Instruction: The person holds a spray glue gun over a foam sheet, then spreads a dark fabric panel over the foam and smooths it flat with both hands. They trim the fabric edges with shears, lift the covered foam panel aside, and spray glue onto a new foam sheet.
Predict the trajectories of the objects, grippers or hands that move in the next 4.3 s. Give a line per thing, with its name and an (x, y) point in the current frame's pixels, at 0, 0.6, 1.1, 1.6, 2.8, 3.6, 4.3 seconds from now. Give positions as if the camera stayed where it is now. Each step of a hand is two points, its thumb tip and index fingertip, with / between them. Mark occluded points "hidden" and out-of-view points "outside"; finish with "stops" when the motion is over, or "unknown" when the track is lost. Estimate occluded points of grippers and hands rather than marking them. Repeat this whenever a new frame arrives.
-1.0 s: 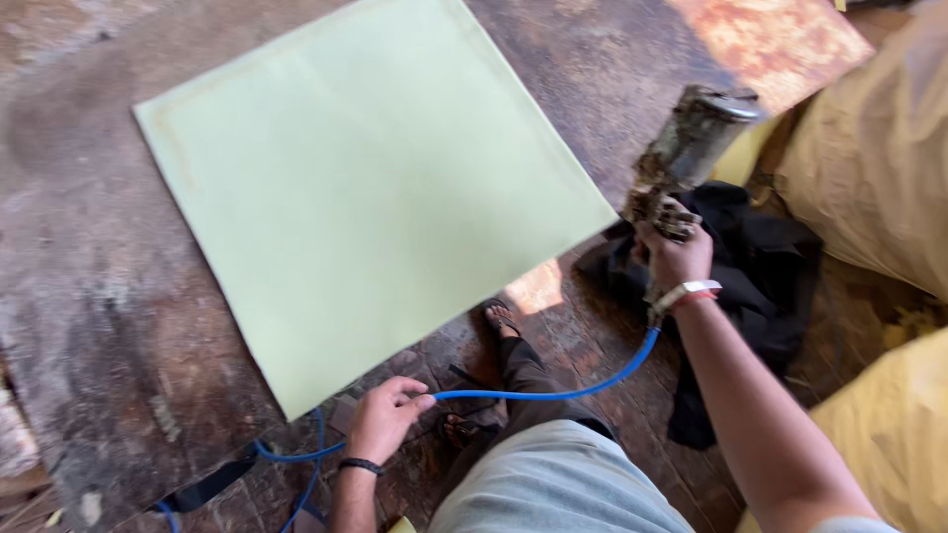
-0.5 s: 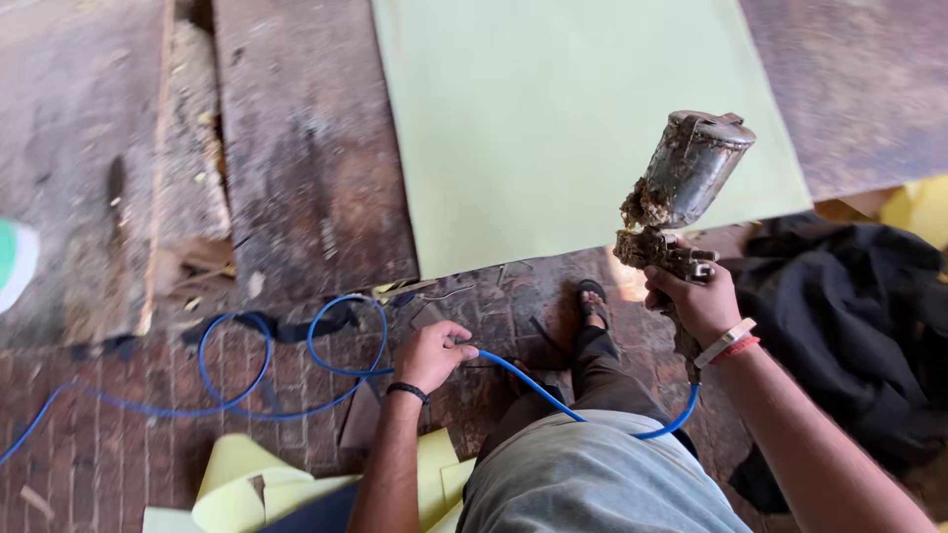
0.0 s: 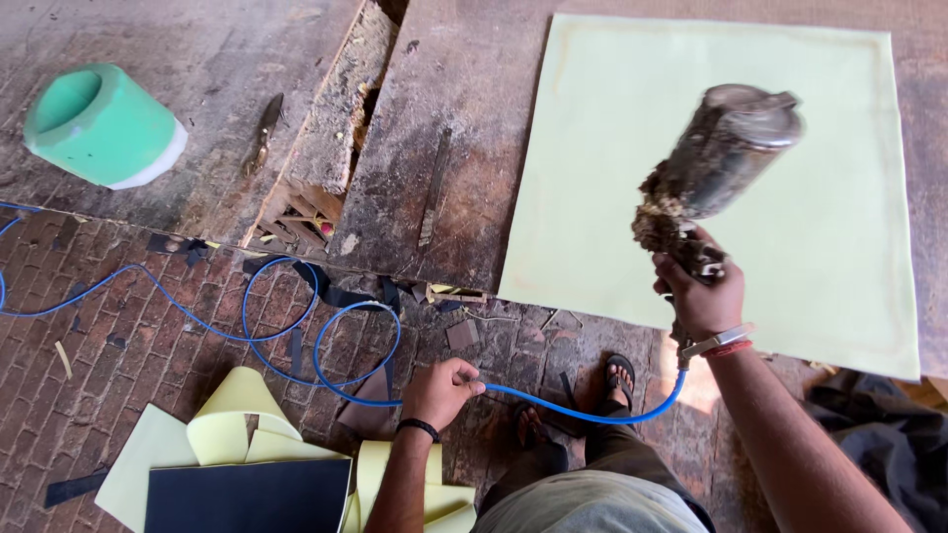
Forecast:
metal spray glue gun: (708, 185) (773, 154) (870, 189) (871, 175) outside outside outside
blue air hose: (388, 404) (434, 356) (473, 343) (474, 337) (507, 331) (573, 350) (509, 347)
left hand: (483, 387)/(473, 374) (536, 344)/(523, 332) (583, 348)/(571, 334) (576, 333)/(564, 321) (609, 335)/(598, 327) (668, 386)/(658, 365) (602, 333)/(585, 324)
right hand: (660, 261)/(686, 228) (724, 232)/(743, 200) (815, 261)/(838, 233) (811, 246)/(826, 217) (924, 245)/(947, 224) outside (910, 162)/(927, 139)

